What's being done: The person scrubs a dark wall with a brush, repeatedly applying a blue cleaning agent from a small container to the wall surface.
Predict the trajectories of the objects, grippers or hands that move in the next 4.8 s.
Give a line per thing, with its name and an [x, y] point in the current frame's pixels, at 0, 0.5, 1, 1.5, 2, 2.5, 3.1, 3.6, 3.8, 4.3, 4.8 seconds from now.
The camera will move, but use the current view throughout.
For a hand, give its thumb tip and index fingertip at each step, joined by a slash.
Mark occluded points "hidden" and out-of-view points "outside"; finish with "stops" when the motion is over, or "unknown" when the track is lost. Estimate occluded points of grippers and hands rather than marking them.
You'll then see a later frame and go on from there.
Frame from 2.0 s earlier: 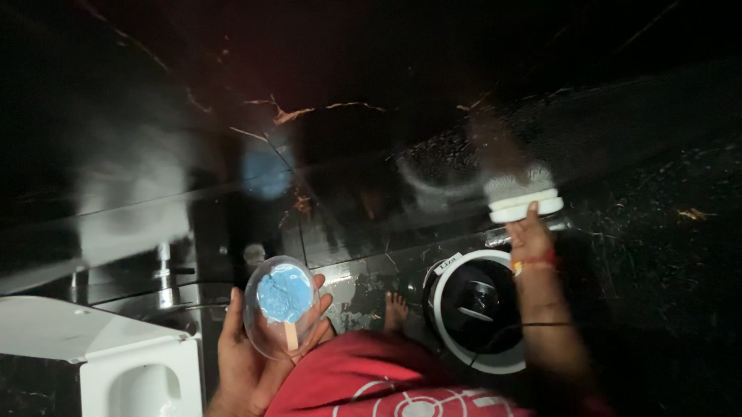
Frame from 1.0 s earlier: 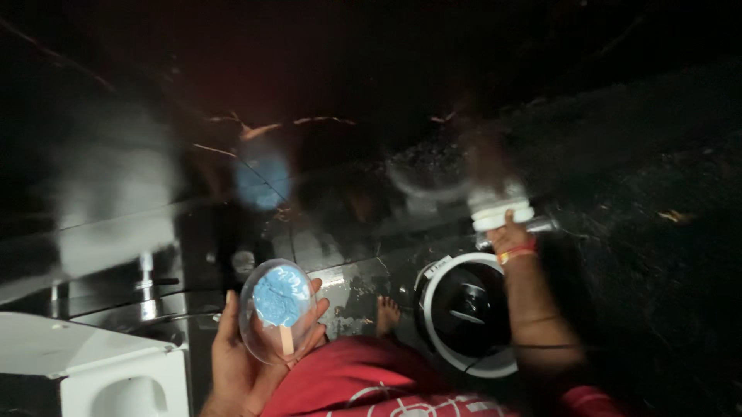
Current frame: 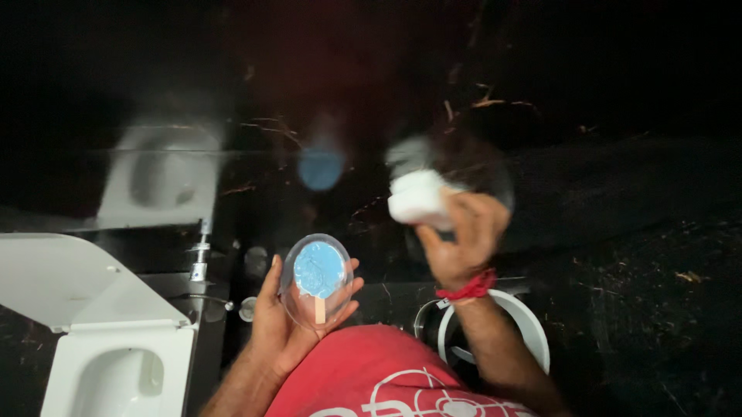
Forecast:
white scrub brush: [422, 200] [518, 145] [507, 176] [379, 210] [342, 182] [465, 152] [453, 211] [370, 225] [444, 233] [377, 202] [552, 151]
clear container of blue cleaner: [317, 279] [294, 283] [281, 294] [298, 294] [304, 298] [305, 298] [310, 302] [311, 302] [306, 309] [307, 298] [317, 286]
left hand: [272, 257]/[332, 253] [248, 265]/[306, 256] [235, 277]/[297, 265] [248, 290]/[306, 265] [252, 297]/[308, 268] [255, 299]/[310, 269] [260, 304]/[313, 273] [261, 304]/[316, 273] [255, 311]/[309, 278] [257, 298]/[314, 270] [269, 279]/[326, 258]
right hand: [426, 222]/[451, 200] [482, 165]/[523, 161] [490, 192]/[514, 177] [390, 226]/[389, 206] [360, 208]/[359, 185] [464, 181]/[482, 161] [457, 226]/[462, 204] [384, 239]/[376, 219] [447, 244]/[442, 225] [388, 221]/[387, 199] [532, 181]/[558, 157]

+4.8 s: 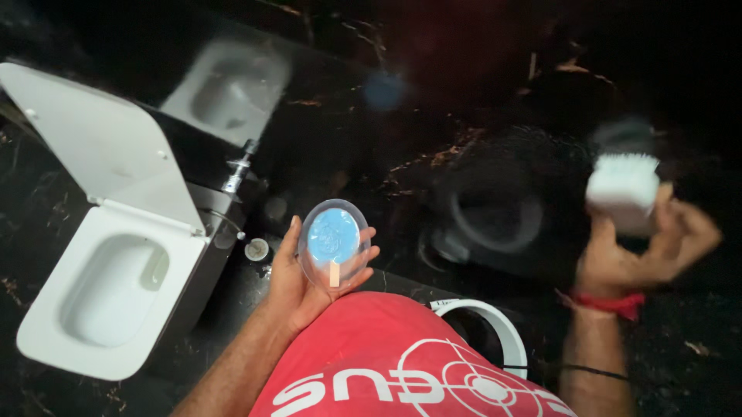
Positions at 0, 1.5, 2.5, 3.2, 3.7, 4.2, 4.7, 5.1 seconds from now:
white scrub brush: [623, 190] [598, 161] [374, 150] [314, 127] [411, 119] [328, 159] [227, 111] [423, 138]
clear container of blue cleaner: [334, 243] [338, 241] [322, 245] [266, 234] [213, 221] [184, 223] [196, 220] [189, 221]
left hand: [292, 220]/[350, 219] [296, 220]/[351, 218] [276, 224]/[336, 218] [217, 212]/[282, 206] [167, 201]/[231, 197] [136, 205]/[205, 200] [150, 199]/[216, 195] [144, 202]/[211, 199]
right hand: [586, 214]/[628, 198] [569, 184]/[618, 162] [386, 175]/[390, 141] [330, 155]/[325, 130] [400, 157]/[407, 142] [335, 183]/[336, 158] [244, 134]/[233, 108] [409, 167]/[422, 143]

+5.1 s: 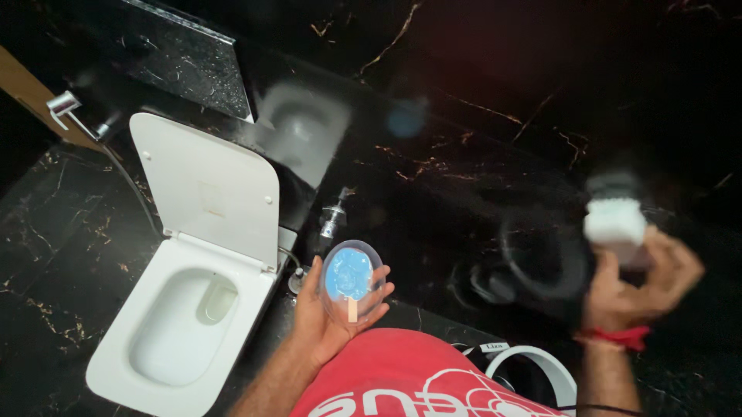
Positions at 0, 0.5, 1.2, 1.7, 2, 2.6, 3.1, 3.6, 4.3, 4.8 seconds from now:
white scrub brush: [616, 228] [513, 234] [480, 253] [449, 225] [570, 253] [531, 271] [424, 240] [486, 233] [479, 296] [424, 252]
clear container of blue cleaner: [352, 280] [355, 281] [347, 291] [344, 290] [338, 289] [350, 288] [335, 293] [338, 290] [332, 292] [308, 305]
left hand: [315, 261]/[367, 258] [316, 262]/[368, 260] [307, 273]/[359, 266] [303, 273]/[357, 267] [299, 272]/[350, 266] [311, 269]/[360, 266] [293, 279]/[347, 270] [296, 273]/[350, 268] [291, 278]/[342, 269] [265, 292]/[317, 276]
right hand: [591, 251]/[621, 234] [514, 249]/[532, 235] [480, 267]/[487, 249] [456, 242]/[463, 225] [560, 270]/[586, 256] [530, 283]/[547, 267] [432, 257]/[434, 238] [483, 255]/[502, 243] [497, 295]/[482, 290] [428, 253]/[417, 248]

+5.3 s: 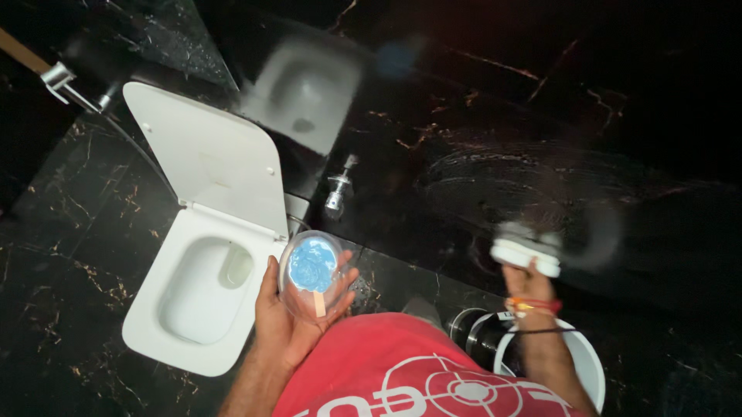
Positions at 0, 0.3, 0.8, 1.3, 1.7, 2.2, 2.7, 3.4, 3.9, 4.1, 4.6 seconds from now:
white scrub brush: [525, 256] [448, 230] [546, 266] [433, 230] [533, 272] [471, 248] [442, 223] [491, 237] [581, 275] [513, 255] [576, 269]
clear container of blue cleaner: [314, 273] [307, 278] [304, 278] [316, 279] [319, 280] [320, 280] [333, 275] [327, 273] [321, 273] stops
left hand: [269, 260]/[324, 245] [262, 264]/[315, 247] [258, 264]/[314, 248] [272, 266]/[326, 253] [274, 260]/[327, 250] [276, 261]/[330, 249] [293, 251]/[345, 243] [286, 257]/[335, 244] [278, 255]/[330, 244] [280, 255]/[330, 244] [271, 259]/[328, 246]
right hand: [531, 251]/[524, 238] [457, 225]/[451, 215] [549, 253]/[541, 241] [448, 226]/[442, 218] [547, 252]/[540, 241] [482, 238]/[479, 226] [455, 223]/[445, 215] [510, 230]/[498, 220] [591, 268]/[577, 258] [533, 241]/[521, 231] [588, 262]/[576, 249]

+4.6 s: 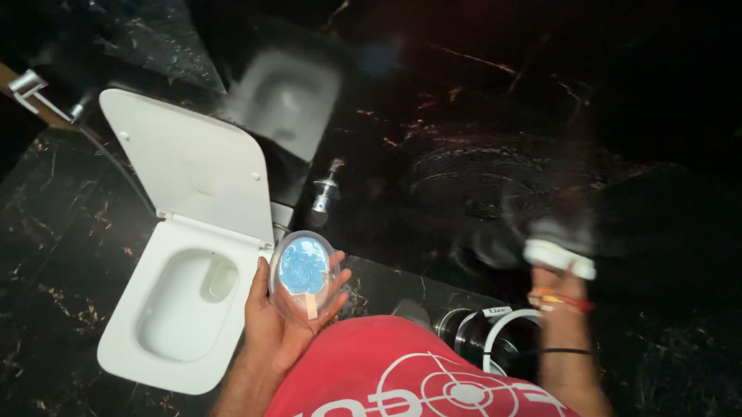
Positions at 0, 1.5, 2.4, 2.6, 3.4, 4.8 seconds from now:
white scrub brush: [559, 259] [443, 117] [529, 183] [472, 211] [491, 231] [507, 291]
clear container of blue cleaner: [306, 275] [270, 292] [284, 298] [290, 307] [369, 336] [474, 341]
left hand: [258, 264]/[315, 249] [219, 292]/[276, 260] [230, 298]/[289, 265] [238, 306]/[295, 273] [320, 347]/[368, 303] [435, 337]/[468, 304]
right hand: [569, 252]/[557, 240] [470, 131]/[449, 120] [554, 186]/[528, 181] [485, 207]/[461, 209] [500, 221]/[480, 219] [520, 282]/[490, 269]

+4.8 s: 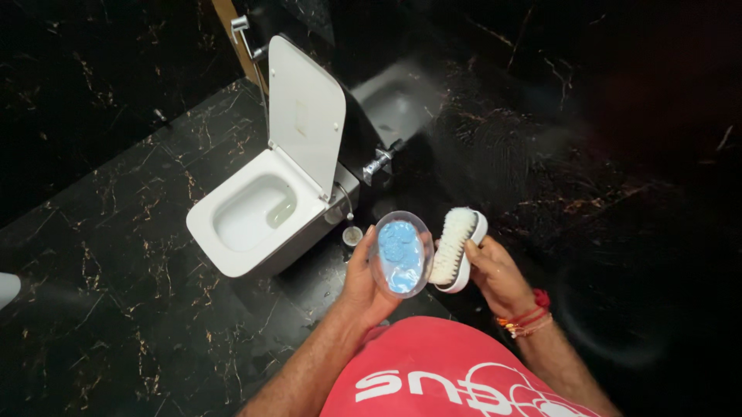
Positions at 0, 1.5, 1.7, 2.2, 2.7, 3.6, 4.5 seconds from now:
white scrub brush: [458, 249] [445, 268] [445, 269] [445, 270] [446, 275] [394, 252] [424, 246]
clear container of blue cleaner: [401, 255] [420, 260] [420, 260] [425, 261] [431, 263] [484, 261] [468, 264]
left hand: [370, 227]/[412, 226] [390, 234]/[430, 235] [391, 234]/[432, 234] [396, 234]/[432, 236] [403, 236]/[441, 241] [394, 251]/[390, 228] [420, 244]/[423, 214]
right hand: [469, 240]/[454, 228] [458, 250]/[449, 238] [462, 250]/[446, 230] [452, 248]/[442, 247] [457, 242]/[444, 253] [518, 246]/[478, 236] [511, 245]/[461, 236]

